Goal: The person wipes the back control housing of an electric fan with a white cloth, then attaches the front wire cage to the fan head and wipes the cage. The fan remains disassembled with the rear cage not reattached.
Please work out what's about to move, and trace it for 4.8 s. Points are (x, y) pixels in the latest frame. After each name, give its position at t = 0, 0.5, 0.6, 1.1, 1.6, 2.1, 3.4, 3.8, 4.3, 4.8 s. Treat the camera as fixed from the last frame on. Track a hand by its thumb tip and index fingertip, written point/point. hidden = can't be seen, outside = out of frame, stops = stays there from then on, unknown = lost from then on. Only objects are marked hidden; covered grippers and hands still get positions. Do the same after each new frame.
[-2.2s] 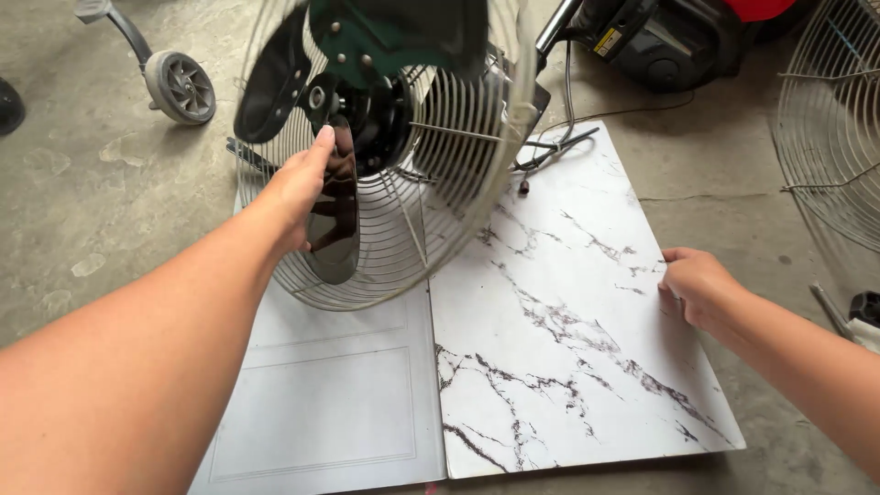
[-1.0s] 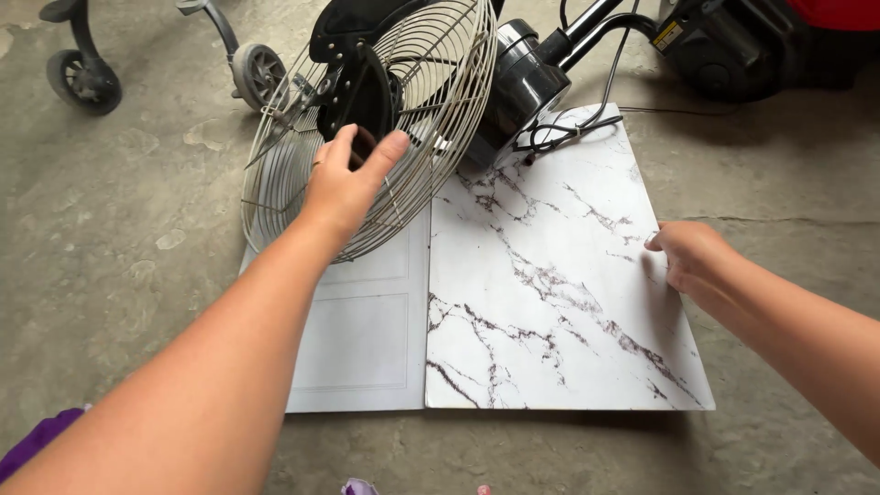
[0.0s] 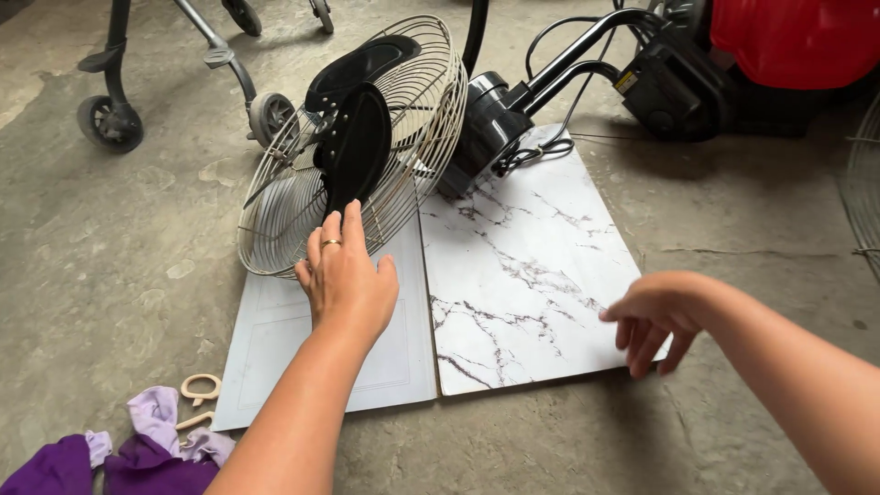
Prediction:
black electric fan with wire guard: (401, 135) (401, 135) (401, 135) (413, 137) (393, 130) (391, 130) (389, 171) stops
marble and grey folding board: (437, 282) (437, 282) (433, 275) (443, 253) (451, 195) (452, 216) stops
round wire fan cage: (866, 186) (866, 186) (866, 186) hidden hidden hidden outside outside outside outside
left hand: (386, 262)/(351, 203) (388, 271)/(347, 207) (387, 273)/(349, 208) (385, 262)/(363, 200) (392, 248)/(379, 204) (390, 261)/(370, 213) (725, 209)/(672, 113) (776, 163)/(735, 82) (776, 152)/(746, 92) outside
right hand: (607, 313)/(624, 345) (562, 346)/(568, 355) (562, 345)/(577, 355) (588, 292)/(605, 312) (586, 158)/(599, 184) (564, 179)/(585, 182) outside outside outside unknown

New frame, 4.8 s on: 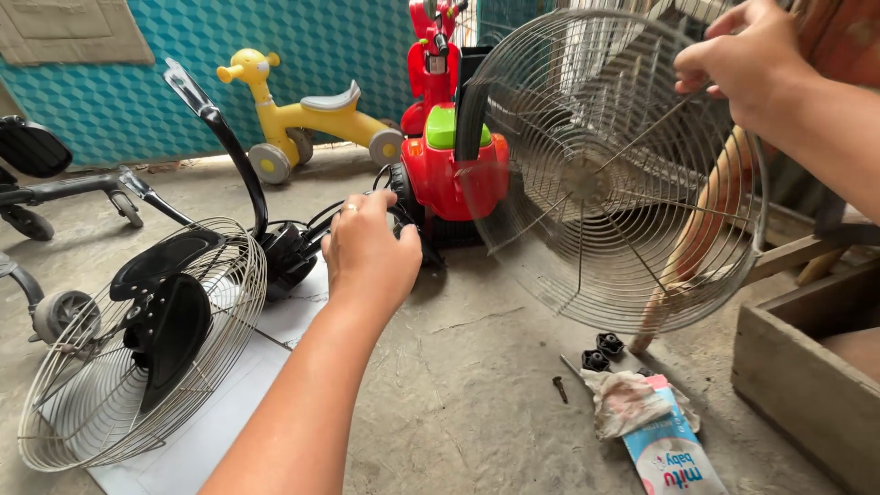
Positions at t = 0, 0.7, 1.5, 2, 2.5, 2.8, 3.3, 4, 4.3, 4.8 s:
round wire fan cage: (587, 177) (480, 357) (443, 388) (404, 384) (410, 394) (416, 390) (419, 401) (428, 428) stops
white wiping cloth: (626, 401) (626, 401) (626, 401) (626, 401) (626, 401) (603, 384) (520, 321) (474, 388) (483, 371) (487, 388)
left hand: (408, 230)/(390, 199) (391, 216)/(366, 154) (402, 257)/(380, 239) (295, 258)/(273, 265) (274, 328)/(263, 343) (285, 346)/(279, 352) (289, 370)/(286, 384) (293, 421)/(293, 430) (300, 422)/(268, 415) (310, 424)/(281, 398)
right hand: (689, 66)/(716, 29) (539, 194)/(510, 146) (484, 212)/(466, 160) (623, 241)/(617, 246) (625, 388)/(617, 370) (616, 396)/(602, 370) (535, 310)/(533, 301) (482, 403)/(484, 399) (488, 372)/(488, 366) (497, 399)/(496, 392)

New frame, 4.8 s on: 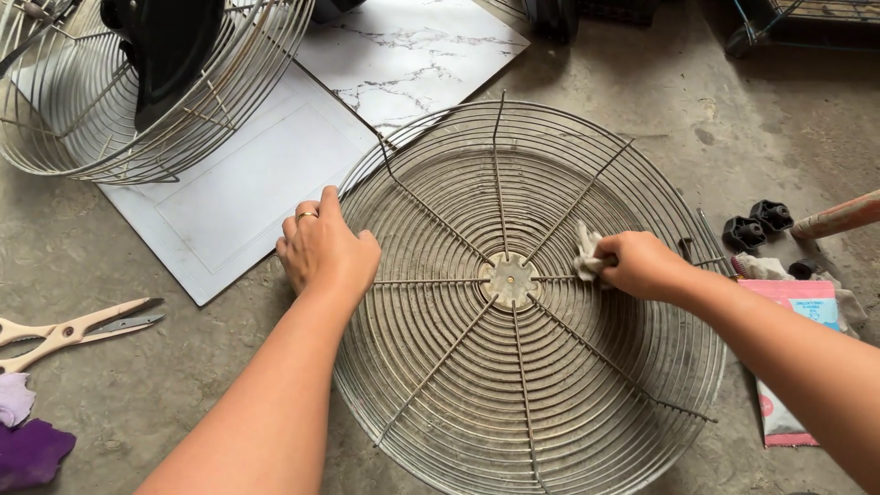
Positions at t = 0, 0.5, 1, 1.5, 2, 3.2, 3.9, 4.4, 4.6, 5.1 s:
white wiping cloth: (591, 256) (549, 245) (580, 269) (566, 283) (552, 299) (431, 252) (426, 206) (436, 208) (419, 234) (432, 327)
left hand: (360, 237)/(324, 190) (362, 238)/(325, 190) (363, 243)/(326, 192) (373, 245)/(329, 187) (386, 246)/(339, 186) (355, 264)/(336, 192) stops
right hand: (602, 273)/(600, 264) (558, 275)/(549, 261) (601, 304)/(590, 286) (605, 305)/(585, 297) (571, 328)/(562, 321) (438, 270)/(430, 270) (415, 228)/(416, 219) (445, 221)/(431, 220) (419, 254)/(415, 251) (433, 348)/(427, 348)

